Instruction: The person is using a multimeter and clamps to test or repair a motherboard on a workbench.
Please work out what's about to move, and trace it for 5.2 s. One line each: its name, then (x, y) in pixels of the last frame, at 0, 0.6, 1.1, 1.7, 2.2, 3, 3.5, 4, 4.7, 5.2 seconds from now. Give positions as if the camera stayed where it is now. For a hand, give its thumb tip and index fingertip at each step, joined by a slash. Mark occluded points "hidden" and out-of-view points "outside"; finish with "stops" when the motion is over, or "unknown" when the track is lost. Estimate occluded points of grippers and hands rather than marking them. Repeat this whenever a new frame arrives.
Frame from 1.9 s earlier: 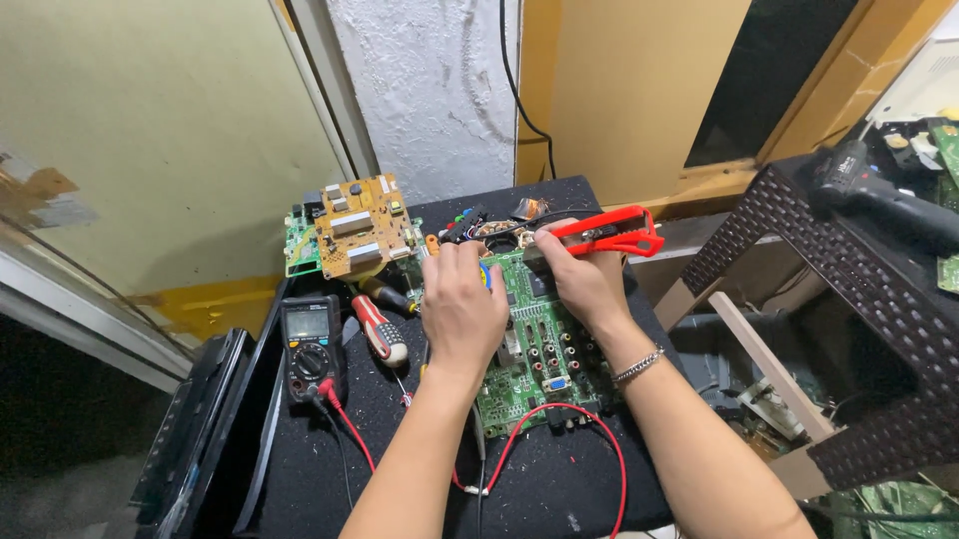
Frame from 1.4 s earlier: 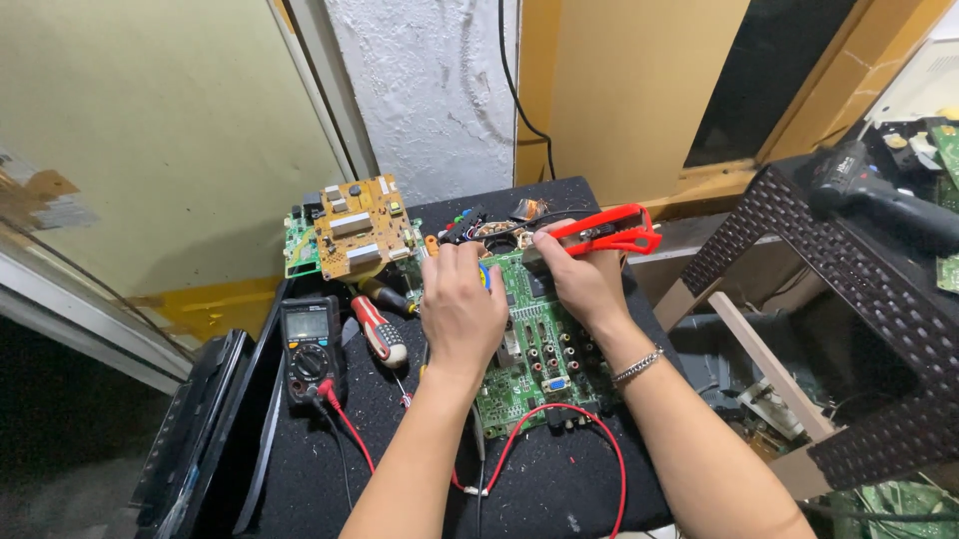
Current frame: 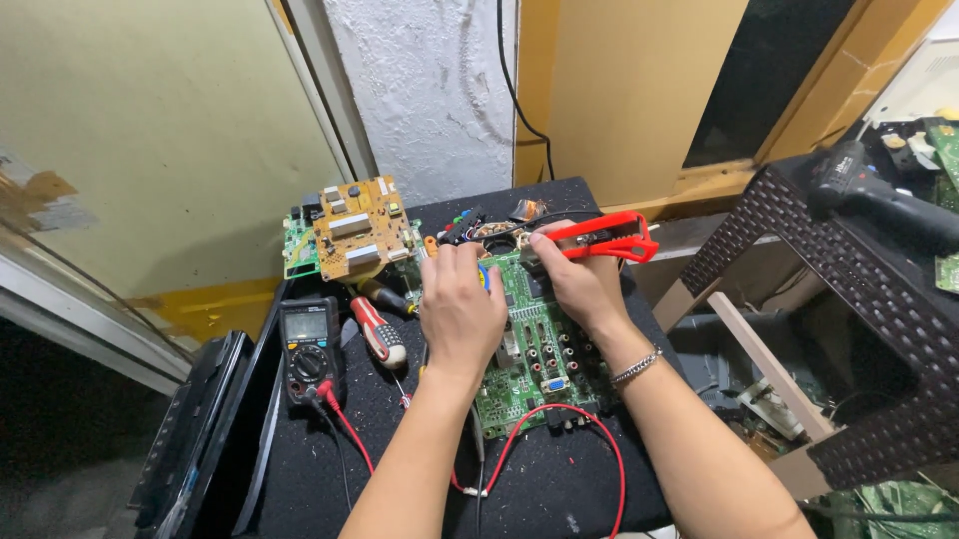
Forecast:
right hand: (529, 241)/(527, 237) (522, 251)/(522, 239) (522, 258)/(519, 242) stops

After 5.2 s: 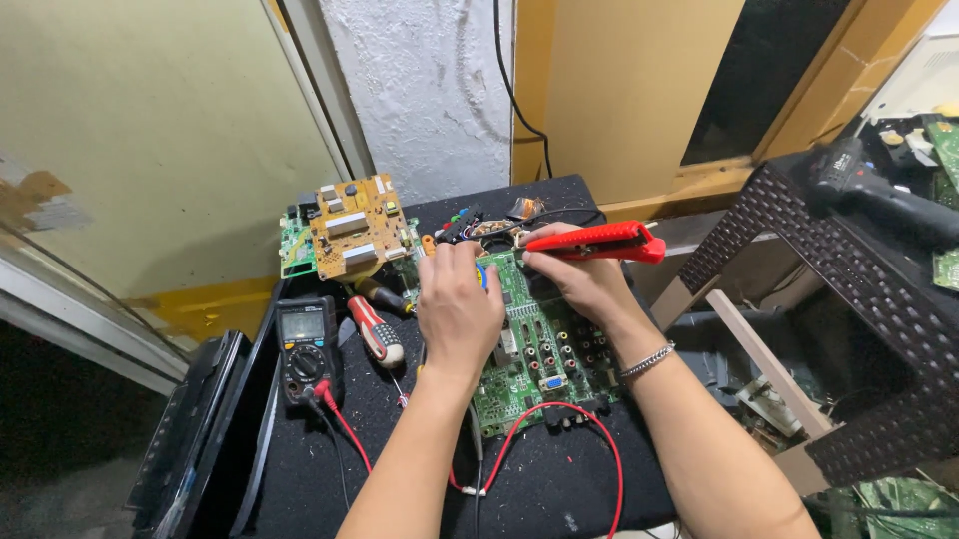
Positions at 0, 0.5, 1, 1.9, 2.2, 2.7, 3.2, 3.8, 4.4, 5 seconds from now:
right hand: (520, 261)/(517, 247) (523, 258)/(521, 244) (524, 254)/(523, 240) (523, 261)/(524, 245) (526, 257)/(525, 242) (524, 257)/(525, 243) (534, 248)/(533, 234) (527, 255)/(525, 240) stops

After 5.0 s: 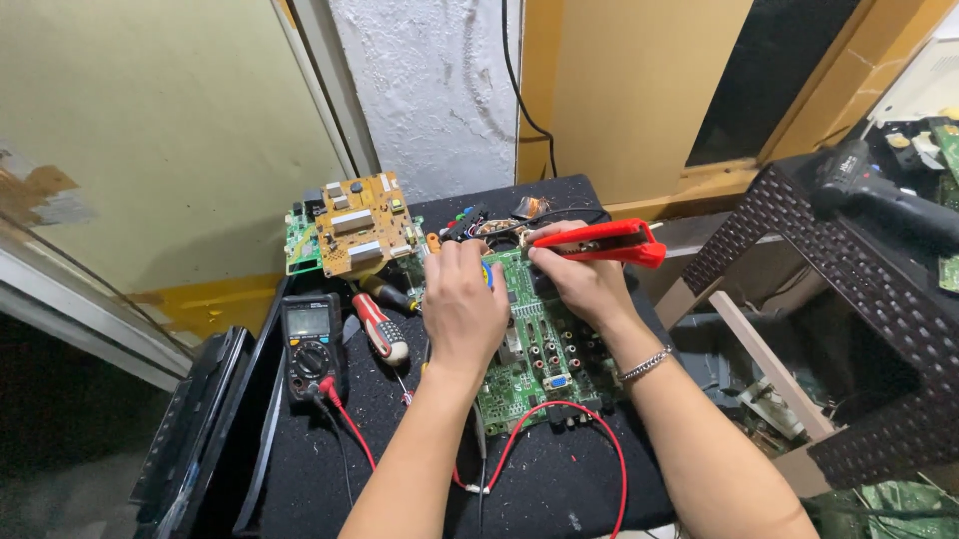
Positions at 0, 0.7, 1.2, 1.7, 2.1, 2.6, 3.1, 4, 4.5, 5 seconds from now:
small blue and yellow spool: (487, 275) (487, 275) (487, 274) (486, 274) (488, 274) (486, 275) (487, 276) (551, 310) (510, 286) (476, 265)
left hand: (494, 266)/(483, 251) (493, 266)/(482, 251) (492, 264)/(485, 252) (490, 264)/(482, 251) (492, 266)/(482, 252) (485, 264)/(482, 251) (485, 262)/(482, 250) (582, 304)/(587, 287) outside outside
right hand: (534, 257)/(531, 244) (533, 258)/(529, 244) (531, 259)/(526, 246) (538, 254)/(533, 240) (527, 262)/(521, 253) (539, 250)/(535, 238) (531, 253)/(528, 237) (546, 235)/(541, 223) (540, 236)/(535, 228) (543, 243)/(541, 229)

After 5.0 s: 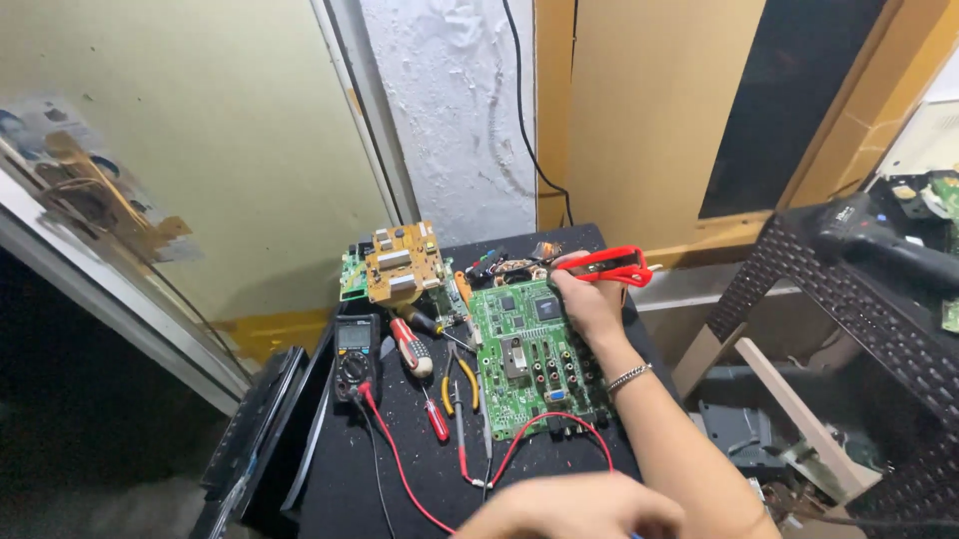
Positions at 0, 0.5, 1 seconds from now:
small blue and yellow spool: (489, 286) (468, 273) (484, 288)
left hand: (635, 531)/(654, 518) (476, 265)/(459, 257) (500, 280)/(481, 263)

